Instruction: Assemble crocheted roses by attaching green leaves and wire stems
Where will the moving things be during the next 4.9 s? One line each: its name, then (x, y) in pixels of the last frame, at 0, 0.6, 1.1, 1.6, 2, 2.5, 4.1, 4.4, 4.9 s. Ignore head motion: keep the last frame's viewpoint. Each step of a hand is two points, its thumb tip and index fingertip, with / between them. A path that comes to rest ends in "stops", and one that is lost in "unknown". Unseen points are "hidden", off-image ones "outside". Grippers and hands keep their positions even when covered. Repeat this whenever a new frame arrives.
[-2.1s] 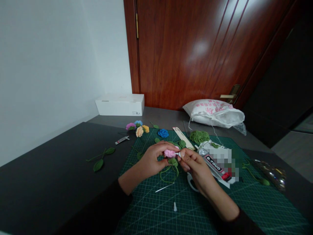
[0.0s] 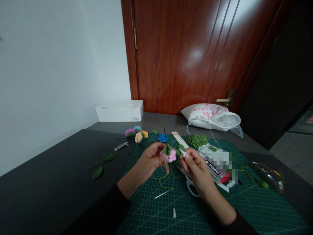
pink crocheted rose with green sepal and wire stem: (170, 154) (170, 157) (169, 157) (170, 157) (169, 157) (169, 162) (166, 160) (164, 159) (166, 161)
small white glue tube: (185, 155) (185, 154) (184, 154) (183, 155) (184, 154) (182, 156) (173, 164) (174, 162) (174, 164)
left hand: (169, 155)/(168, 151) (173, 156)/(171, 157) (171, 153)/(166, 155) (164, 154)/(162, 153) (162, 148)/(161, 151) (164, 149)/(166, 145) (164, 149)/(161, 155) (162, 148)/(159, 154) (165, 150)/(161, 157)
right hand: (185, 153)/(182, 160) (184, 154)/(180, 158) (183, 155)/(180, 157) (182, 156)/(179, 158) (184, 154)/(180, 157) (181, 155)/(178, 160) (173, 163)/(175, 172) (174, 161)/(173, 163) (172, 163)/(174, 173)

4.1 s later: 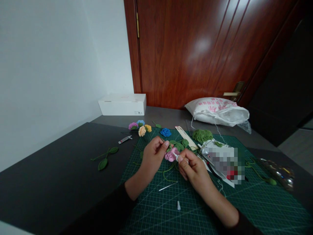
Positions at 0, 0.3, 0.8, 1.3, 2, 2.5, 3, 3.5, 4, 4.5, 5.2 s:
small white glue tube: (179, 158) (179, 156) (179, 158) (181, 160) (183, 161) (180, 157) (181, 157) (182, 156) (184, 160) (184, 161) (181, 165)
right hand: (178, 157)/(180, 166) (180, 155)/(178, 157) (177, 157)/(179, 167) (176, 158)/(176, 166) (176, 157)/(179, 166) (177, 154)/(179, 163) (180, 154)/(181, 163) (181, 152)/(183, 162) (177, 159)/(180, 167) (176, 158)/(180, 162) (173, 162)/(175, 166)

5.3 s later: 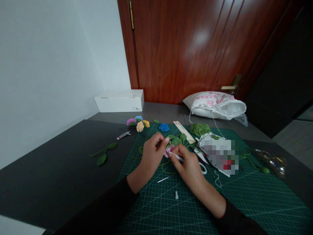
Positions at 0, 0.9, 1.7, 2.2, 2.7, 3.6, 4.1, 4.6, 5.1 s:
pink crocheted rose with green sepal and wire stem: (169, 151) (167, 151) (168, 153) (167, 150) (167, 152) (166, 146) (167, 145) (168, 148) (172, 147)
small white glue tube: (178, 157) (180, 156) (174, 149) (175, 154) (179, 149) (186, 141) (177, 154) hidden hidden
left hand: (168, 139)/(163, 147) (167, 139)/(163, 145) (167, 140)/(165, 146) (166, 138)/(162, 142) (167, 140)/(164, 144) (164, 136)/(162, 140) (164, 135)/(163, 140) (164, 138)/(165, 142) (167, 141)/(167, 141)
right hand: (171, 154)/(173, 158) (173, 155)/(175, 159) (177, 153)/(175, 155) (176, 155)/(174, 156) (175, 156)/(171, 157) (187, 141)/(182, 149) (181, 155)/(177, 155) (174, 151)/(170, 141) (173, 152)/(174, 145)

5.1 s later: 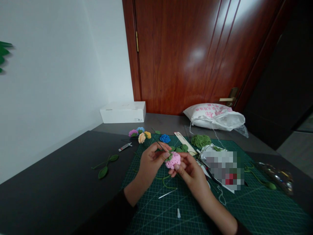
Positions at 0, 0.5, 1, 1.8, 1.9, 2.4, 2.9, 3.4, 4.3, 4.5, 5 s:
pink crocheted rose with green sepal and wire stem: (173, 160) (175, 161) (175, 161) (177, 160) (177, 159) (177, 158) (178, 159) (179, 159) (180, 159) (179, 159) (178, 161)
left hand: (169, 153)/(168, 153) (171, 153)/(172, 155) (173, 153)/(174, 155) (179, 160)/(178, 156) (179, 160)/(178, 155) (180, 164)/(179, 153) (177, 161)/(176, 152) (175, 159)/(178, 159) (175, 160)/(177, 157) (173, 158)/(176, 160) (171, 157)/(176, 164)
right hand: (174, 165)/(175, 158) (176, 165)/(177, 159) (176, 165)/(179, 160) (175, 165)/(181, 162) (176, 166)/(180, 160) (183, 159)/(181, 159) (183, 158)/(181, 160) (181, 159)/(182, 158) (182, 159)/(183, 157) (182, 159)/(183, 157) (180, 158)/(181, 159)

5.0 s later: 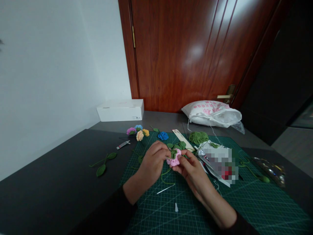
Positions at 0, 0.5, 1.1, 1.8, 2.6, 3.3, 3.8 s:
left hand: (168, 154)/(172, 160) (172, 156)/(175, 160) (172, 155)/(172, 151) (173, 155)/(172, 151) (174, 162)/(176, 156) (175, 162)/(174, 154) (173, 159)/(169, 153)
right hand: (177, 155)/(178, 156) (176, 155)/(177, 154) (176, 157)/(177, 153) (177, 158)/(177, 151) (177, 157)/(174, 153) (179, 154)/(178, 147) (177, 157)/(174, 153)

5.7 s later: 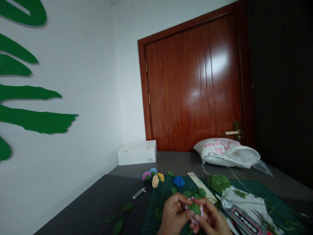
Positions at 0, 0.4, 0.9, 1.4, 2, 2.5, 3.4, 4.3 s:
pink crocheted rose with green sepal and wire stem: (195, 210) (195, 210) (193, 209) (194, 209) (195, 207) (203, 201) (194, 202) (190, 202)
left hand: (195, 214)/(188, 207) (194, 212)/(188, 206) (191, 205)/(189, 202) (192, 205)/(191, 202) (193, 205)/(192, 204) (195, 205)/(189, 201) (196, 210)/(196, 200) (193, 210)/(191, 199)
right hand: (195, 215)/(192, 204) (193, 215)/(192, 204) (195, 210)/(193, 202) (196, 206)/(194, 203) (197, 204)/(195, 200) (202, 204)/(202, 193) (196, 207)/(198, 197) (195, 207)/(194, 196)

